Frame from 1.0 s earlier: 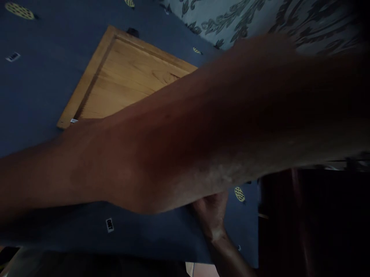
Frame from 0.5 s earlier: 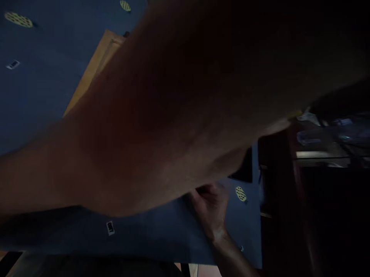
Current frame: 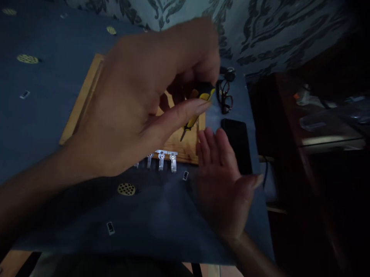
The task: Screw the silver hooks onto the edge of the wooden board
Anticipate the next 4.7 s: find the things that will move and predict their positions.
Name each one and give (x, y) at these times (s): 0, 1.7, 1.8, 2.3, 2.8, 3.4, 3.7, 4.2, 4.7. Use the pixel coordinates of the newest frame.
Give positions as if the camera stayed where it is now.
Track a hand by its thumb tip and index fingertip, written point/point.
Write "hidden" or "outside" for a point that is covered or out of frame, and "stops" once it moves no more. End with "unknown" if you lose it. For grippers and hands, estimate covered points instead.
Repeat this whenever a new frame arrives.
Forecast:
yellow and black screwdriver: (197, 109) (180, 143) (181, 143) (187, 144) (202, 155) (218, 148) (217, 149) (214, 148) (228, 140)
right hand: (256, 180)/(214, 130) (226, 182)/(203, 136) (224, 181)/(203, 136) (213, 179)/(204, 137) (209, 175)/(203, 137) (212, 176)/(198, 135) (213, 176)/(198, 136) (210, 176)/(197, 137) (209, 174)/(198, 138)

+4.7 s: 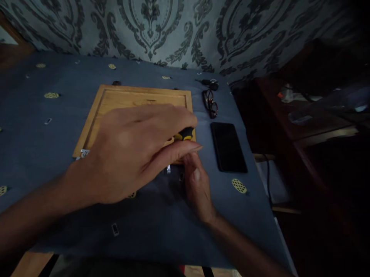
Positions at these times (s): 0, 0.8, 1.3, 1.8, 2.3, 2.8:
yellow and black screwdriver: (184, 135) (139, 123) (118, 114) (20, 91) (20, 108) (57, 85)
left hand: (197, 138)/(190, 134) (142, 126)/(149, 113) (122, 112)/(132, 98) outside/(16, 58) (2, 98)/(5, 93) (28, 67)/(37, 69)
right hand: (193, 169)/(184, 140) (201, 171)/(185, 141) (195, 173)/(191, 147) (194, 160)/(197, 147) (181, 189)/(183, 172) (185, 180)/(191, 166)

